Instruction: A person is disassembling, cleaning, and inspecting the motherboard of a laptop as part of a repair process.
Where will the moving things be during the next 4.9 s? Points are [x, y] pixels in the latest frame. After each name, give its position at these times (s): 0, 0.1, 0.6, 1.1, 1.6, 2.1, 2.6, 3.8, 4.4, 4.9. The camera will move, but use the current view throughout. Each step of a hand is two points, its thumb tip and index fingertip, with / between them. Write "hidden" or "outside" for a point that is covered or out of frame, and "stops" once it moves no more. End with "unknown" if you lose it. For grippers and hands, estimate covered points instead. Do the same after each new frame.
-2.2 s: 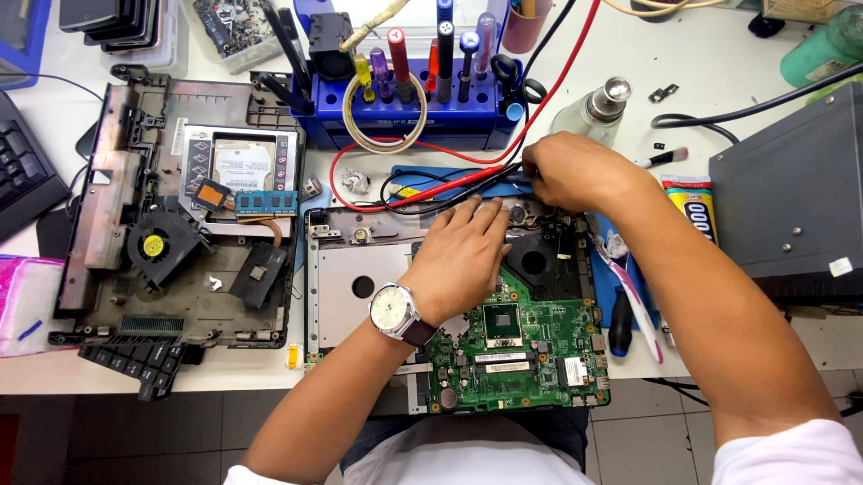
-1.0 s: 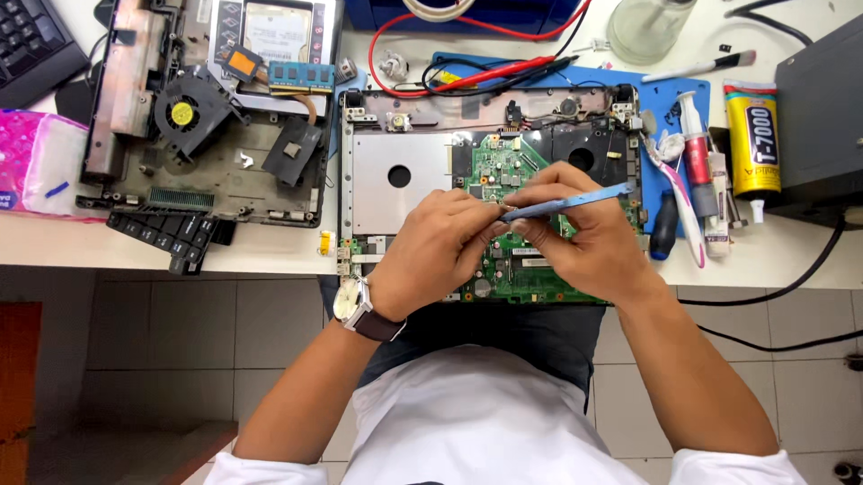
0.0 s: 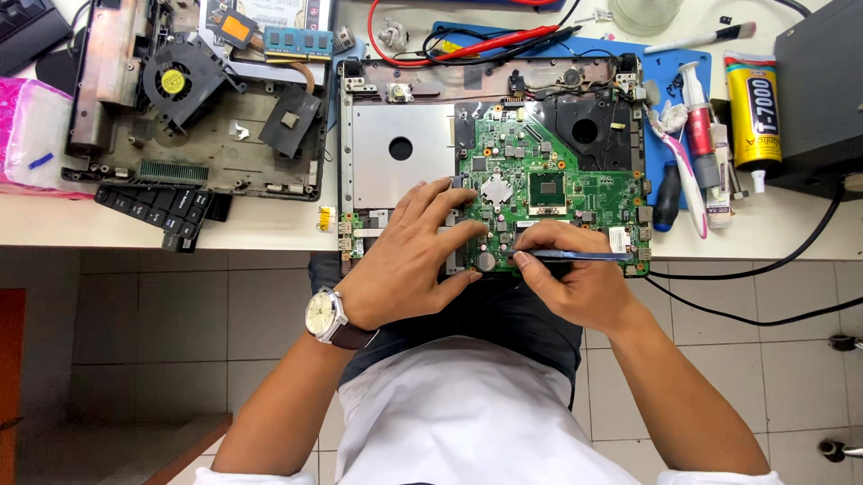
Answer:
blue metal tweezers: [573, 255] [569, 254] [554, 255] [520, 233] [504, 209] [601, 220] [576, 264] [603, 242] [602, 237] [558, 252]
left hand: [474, 280]/[482, 230] [467, 272]/[479, 229] [468, 283]/[470, 222] [467, 283]/[467, 220] [465, 283]/[466, 219] [468, 282]/[477, 221] [476, 280]/[483, 232] stops
right hand: [516, 251]/[515, 250] [512, 252]/[514, 250] [501, 252]/[501, 250] [492, 252]/[476, 248] [486, 238]/[468, 245] [546, 231]/[542, 219] [518, 259]/[521, 255] [548, 232]/[553, 225] [551, 221]/[555, 215] [510, 231]/[509, 216]

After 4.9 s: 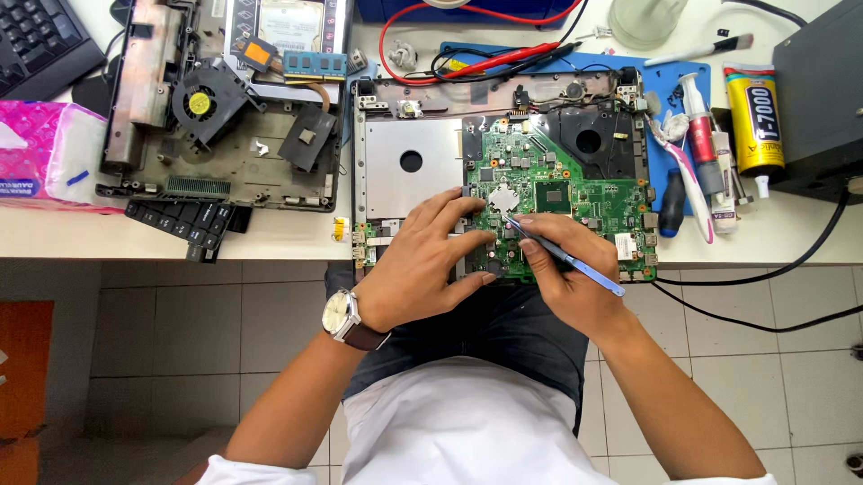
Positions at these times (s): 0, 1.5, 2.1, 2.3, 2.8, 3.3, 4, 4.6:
blue metal tweezers: [566, 257] [538, 383] [526, 365] [522, 359] [514, 346] [594, 221] [578, 154] [571, 132]
silver coin cell battery: hidden hidden hidden hidden hidden [518, 251] [497, 158] [540, 151]
left hand: [488, 282]/[491, 240] [470, 309]/[475, 276] [474, 409]/[473, 387] [466, 407]/[460, 382] [495, 408]/[492, 393] [511, 270]/[528, 247] [493, 153]/[501, 161] [539, 154]/[537, 175]
right hand: [519, 238]/[518, 223] [509, 348]/[497, 332] [450, 350]/[445, 340] [442, 360]/[439, 352] [495, 366]/[493, 352] [534, 243]/[534, 237] [547, 165]/[533, 157] [552, 134]/[540, 166]

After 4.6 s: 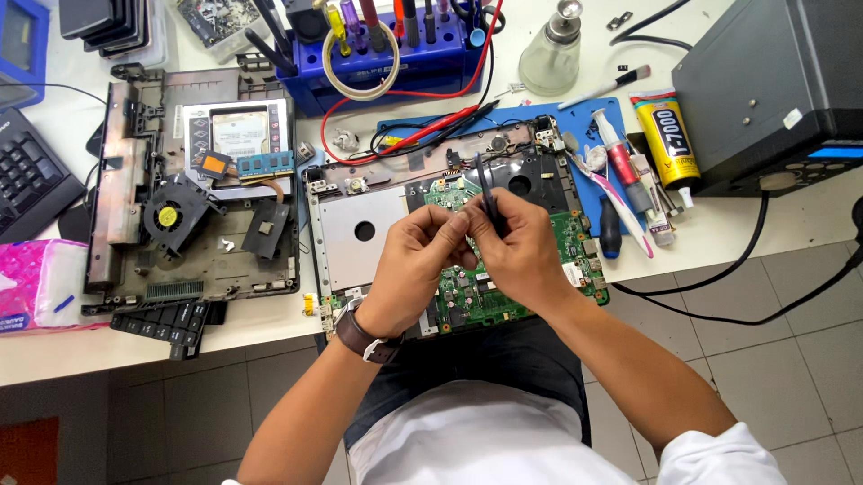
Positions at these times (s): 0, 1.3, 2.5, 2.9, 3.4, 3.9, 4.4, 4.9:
blue metal tweezers: [487, 193] [545, 223] [513, 354] [496, 371] [499, 373] stops
left hand: [464, 216]/[470, 233] [423, 251]/[436, 239] [436, 295]/[451, 276] stops
right hand: [471, 198]/[468, 225] [520, 242]/[515, 240] [479, 335]/[477, 324] [466, 342]/[468, 334] [465, 345]/[465, 341] [467, 344]/[465, 340] stops

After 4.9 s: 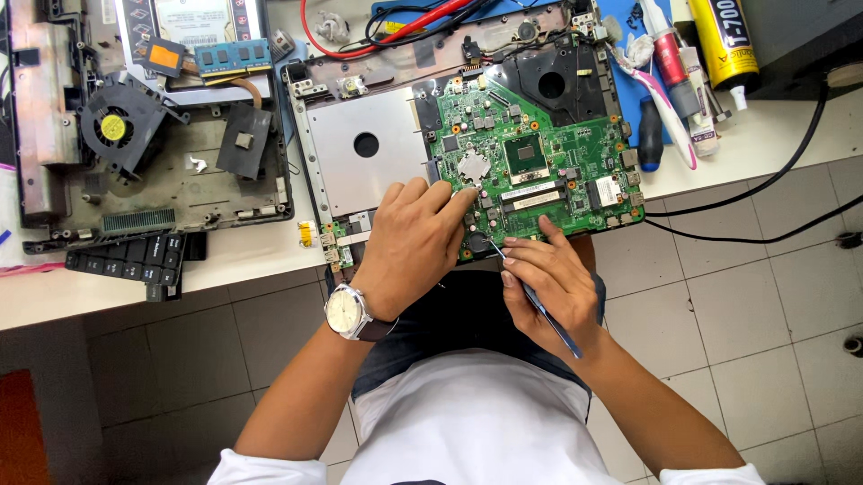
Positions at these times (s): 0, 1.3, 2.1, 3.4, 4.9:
blue metal tweezers: [538, 303] [570, 246] [571, 244] [569, 243] [561, 244]
left hand: [455, 220]/[471, 197] [454, 216]/[470, 197] [456, 217]/[472, 194] [454, 219]/[470, 195] [475, 257]/[477, 189]
right hand: [502, 269]/[500, 265] [517, 247]/[515, 243] [516, 245]/[514, 245] [512, 244]/[512, 244] [510, 247]/[506, 243]

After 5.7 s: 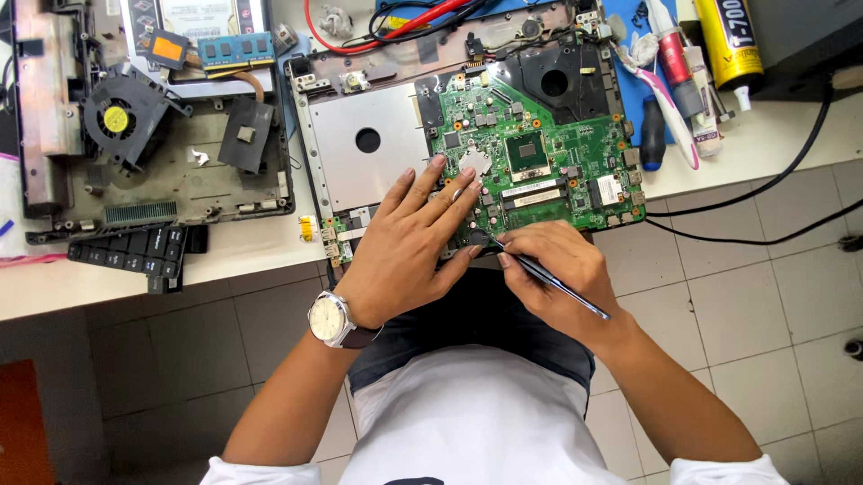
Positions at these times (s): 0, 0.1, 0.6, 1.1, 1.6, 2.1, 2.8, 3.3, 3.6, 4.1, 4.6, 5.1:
blue metal tweezers: [546, 278] [543, 281] [529, 300] [525, 302] [518, 305] [517, 309] [516, 304] [510, 305] stops
right hand: [496, 252]/[502, 252] [496, 252]/[500, 252] [491, 259]/[494, 257] [487, 260]/[492, 260] stops

